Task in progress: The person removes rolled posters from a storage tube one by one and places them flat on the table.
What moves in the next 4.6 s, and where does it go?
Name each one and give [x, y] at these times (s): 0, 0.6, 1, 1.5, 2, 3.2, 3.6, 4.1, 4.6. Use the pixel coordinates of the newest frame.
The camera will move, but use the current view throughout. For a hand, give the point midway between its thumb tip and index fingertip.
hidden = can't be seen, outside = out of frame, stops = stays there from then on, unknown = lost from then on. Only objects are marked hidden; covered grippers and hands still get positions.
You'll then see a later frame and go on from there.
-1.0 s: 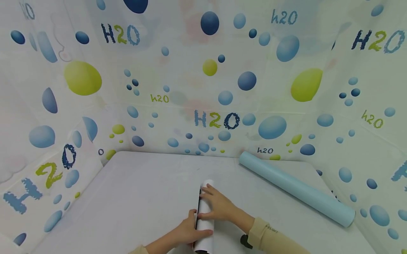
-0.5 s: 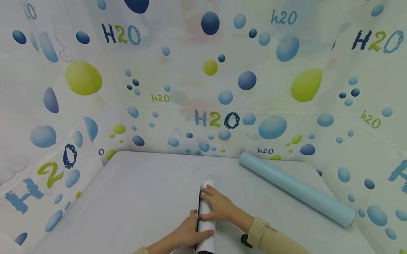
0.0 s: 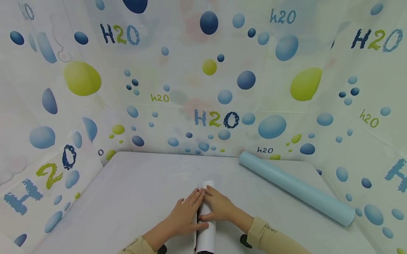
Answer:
left hand: [201, 208] [193, 215] [189, 221] [188, 220] [184, 220] [176, 219] [172, 219] [166, 219] [166, 219]
right hand: [194, 205] [194, 211] [197, 213] [200, 212] [205, 209] [226, 213] [235, 214] [239, 213] [241, 215]

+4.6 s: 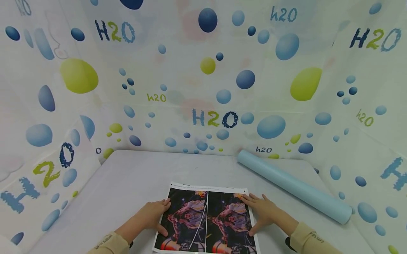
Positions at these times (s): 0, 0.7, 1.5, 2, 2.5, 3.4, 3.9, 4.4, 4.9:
glossy poster with two photos: [207, 219] [207, 219] [207, 219] [205, 216] [206, 209] [209, 204] [208, 208] stops
left hand: [164, 220] [163, 220] [164, 220] [166, 214] [173, 207] [188, 226] [184, 229] [185, 232] [185, 235]
right hand: [240, 214] [240, 214] [240, 215] [238, 217] [234, 231] [224, 240] [222, 219] [223, 195] [226, 194]

